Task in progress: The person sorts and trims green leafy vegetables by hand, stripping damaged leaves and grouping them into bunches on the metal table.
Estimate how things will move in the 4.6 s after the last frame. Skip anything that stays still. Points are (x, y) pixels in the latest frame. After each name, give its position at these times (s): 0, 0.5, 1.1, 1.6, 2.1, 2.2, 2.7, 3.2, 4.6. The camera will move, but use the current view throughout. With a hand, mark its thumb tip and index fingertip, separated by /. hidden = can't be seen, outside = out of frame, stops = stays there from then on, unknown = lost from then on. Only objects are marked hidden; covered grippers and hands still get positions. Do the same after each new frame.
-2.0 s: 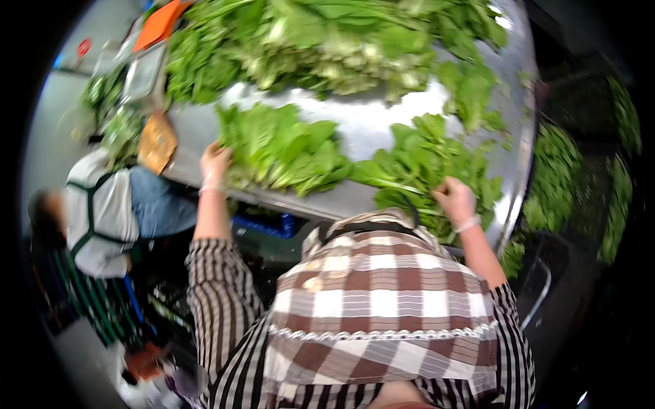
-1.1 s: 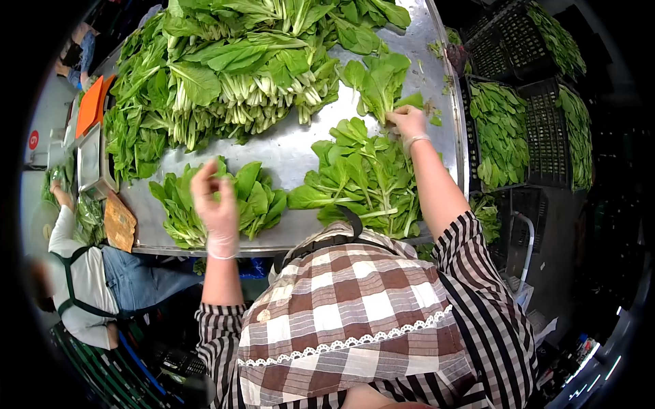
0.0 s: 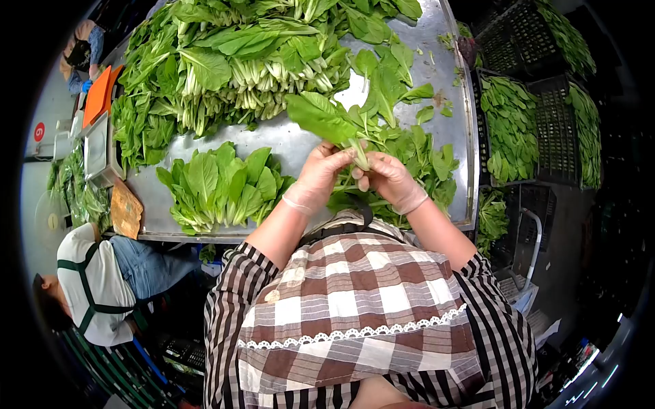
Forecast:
bunch of leafy greens: (325, 123) (319, 134) (321, 133) (308, 140) (289, 134) (286, 136) (328, 134) (312, 130) (305, 129)
left hand: (354, 152)/(357, 138) (348, 157)/(348, 153) (348, 166)/(349, 154) (341, 164)/(334, 144) (323, 160)/(319, 146) (320, 159)/(316, 147) (347, 152)/(351, 150) (331, 146)/(339, 144) (329, 147)/(333, 144)
right hand: (372, 162)/(356, 160) (359, 164)/(352, 164) (355, 173)/(350, 173) (367, 160)/(361, 166) (370, 141)/(370, 134) (371, 138)/(372, 135) (356, 176)/(355, 166) (385, 130)/(391, 126) (376, 99)/(387, 98)

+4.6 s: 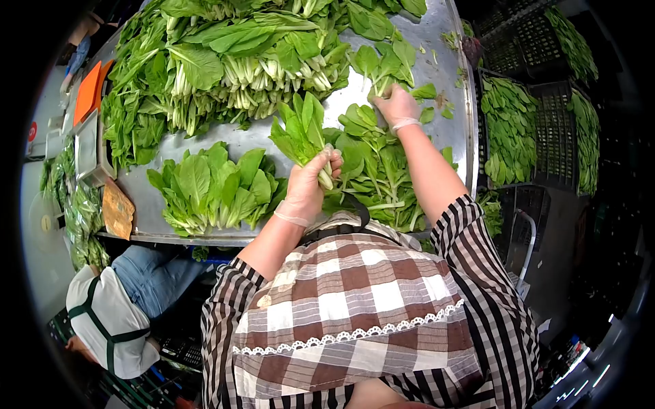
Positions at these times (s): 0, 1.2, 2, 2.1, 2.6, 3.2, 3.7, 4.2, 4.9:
bunch of leafy greens: (302, 133) (307, 135) (296, 133) (299, 134) (308, 128) (303, 126) (301, 127) (318, 133) (197, 174)
left hand: (327, 152)/(330, 148) (335, 166)/(335, 157) (329, 159)/(327, 154) (330, 158)/(328, 154) (339, 161)/(337, 154) (332, 155)/(329, 149) (330, 156)/(327, 149) (327, 173)/(331, 167) (213, 202)/(206, 194)
right hand: (376, 100)/(387, 99) (359, 173)/(354, 167) (360, 176)/(363, 169) (355, 176)/(358, 167) (352, 159)/(352, 162) (413, 83)/(420, 80) (405, 113)/(402, 112) (336, 176)/(345, 176) (323, 210)/(323, 200)

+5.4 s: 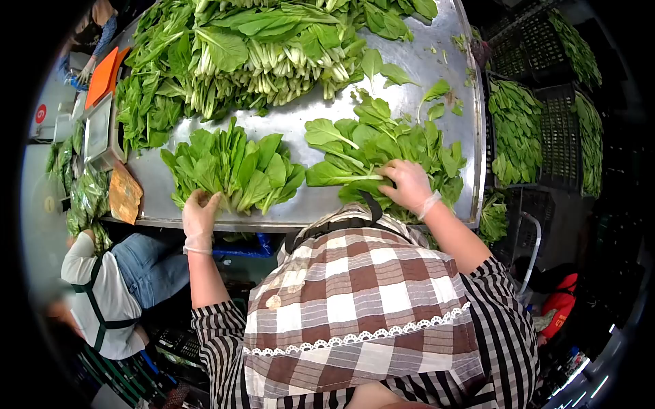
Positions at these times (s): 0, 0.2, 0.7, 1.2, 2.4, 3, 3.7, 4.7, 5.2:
bunch of leafy greens: (266, 20) (266, 20) (266, 20) (273, 19) (260, 147) (264, 137) (304, 131) (208, 185) (216, 204)
left hand: (217, 196)/(204, 194) (213, 202)/(206, 209) (258, 189)/(256, 189) (317, 151)/(317, 143) (324, 155)/(321, 151) (325, 145)/(323, 137) (338, 159)/(341, 149) (279, 173)/(286, 160) (293, 182)/(298, 171)
right hand: (383, 186)/(381, 171) (369, 174)/(365, 152) (371, 122)/(365, 106) (338, 37)/(345, 34) (328, 67)/(327, 74) (339, 88)/(341, 93) (356, 162)/(352, 161) (349, 180)/(364, 162) (361, 175)/(372, 169)

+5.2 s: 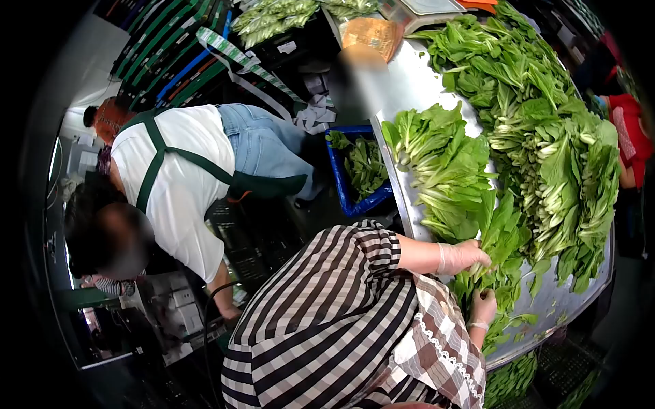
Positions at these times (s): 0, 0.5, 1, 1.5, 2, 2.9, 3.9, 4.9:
bunch of leafy greens: (499, 233) (487, 232) (470, 224) (457, 226) (461, 231) (491, 244) (505, 253) (507, 237)
left hand: (489, 263)/(493, 260) (482, 265)/(483, 260) (470, 266)/(472, 255) (462, 267)/(464, 254) (462, 273)/(468, 263) (485, 272)/(489, 264) (494, 276)/(495, 271) (499, 266)/(501, 258)
right hand: (477, 291)/(482, 295) (476, 289)/(481, 295) (477, 287)/(479, 295) (479, 285)/(481, 293) (483, 286)/(482, 293) (482, 299)/(482, 295) (488, 290)/(491, 285) (480, 285)/(479, 287)

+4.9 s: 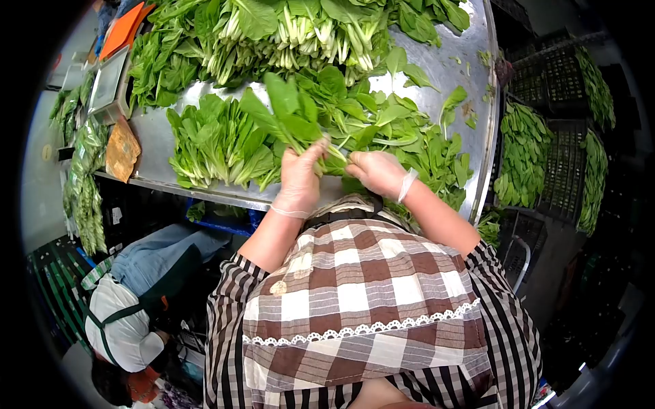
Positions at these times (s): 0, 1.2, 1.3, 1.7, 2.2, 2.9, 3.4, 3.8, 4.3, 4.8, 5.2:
bunch of leafy greens: (289, 118) (326, 119) (340, 117) (335, 117) (333, 117) (295, 108) (236, 127) (276, 120) (295, 120) (309, 120) (298, 119)
left hand: (323, 140)/(316, 133) (350, 146)/(352, 138) (355, 147)/(356, 137) (354, 143)/(352, 132) (354, 143)/(350, 131) (321, 135)/(320, 120) (268, 145)/(271, 130) (315, 139)/(316, 131) (323, 139)/(324, 132) (332, 148)/(333, 135) (320, 162)/(312, 138)
right hand: (348, 168)/(356, 167) (370, 164)/(367, 154) (365, 165)/(362, 158) (373, 155)/(370, 163) (382, 151)/(377, 155) (355, 170)/(356, 165) (327, 118)/(340, 114) (346, 134)/(344, 129) (351, 167)/(353, 156) (356, 148)/(356, 147) (339, 168)/(339, 159)

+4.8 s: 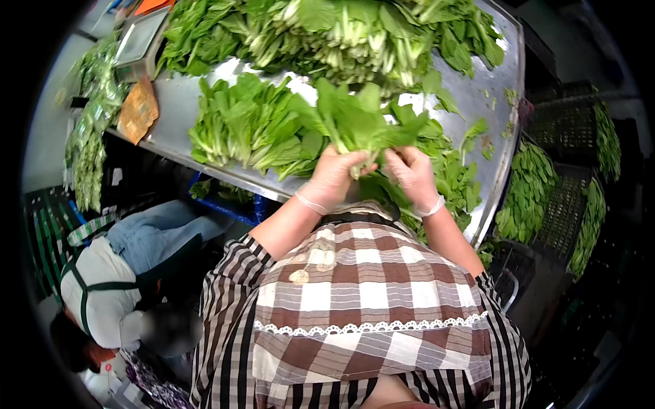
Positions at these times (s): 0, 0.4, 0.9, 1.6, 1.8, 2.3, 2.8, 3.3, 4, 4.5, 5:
bunch of leafy greens: (353, 121) (345, 117) (220, 108) (212, 123) (212, 123) hidden hidden hidden hidden hidden hidden
leafy green plant: hidden hidden hidden hidden hidden hidden (406, 35) (391, 73) (351, 115) (350, 119) (351, 125)
left hand: (366, 152)/(368, 140) (351, 163)/(347, 138) (239, 140)/(227, 128) (259, 151)/(237, 125) (267, 151)/(251, 136) (273, 145)/(265, 133) (329, 153)/(330, 142) (364, 142)/(366, 130) (362, 151)/(360, 136) (363, 151)/(360, 140) (370, 162)/(377, 142)
right hand: (386, 157)/(385, 156) (367, 172)/(367, 164) (356, 190)/(355, 179) (352, 192)/(353, 182) (353, 192)/(353, 182) (360, 177)/(360, 173) (407, 53)/(411, 63) (394, 109)/(394, 115) (367, 162)/(362, 165) (379, 161)/(370, 161) (374, 172)/(370, 170)

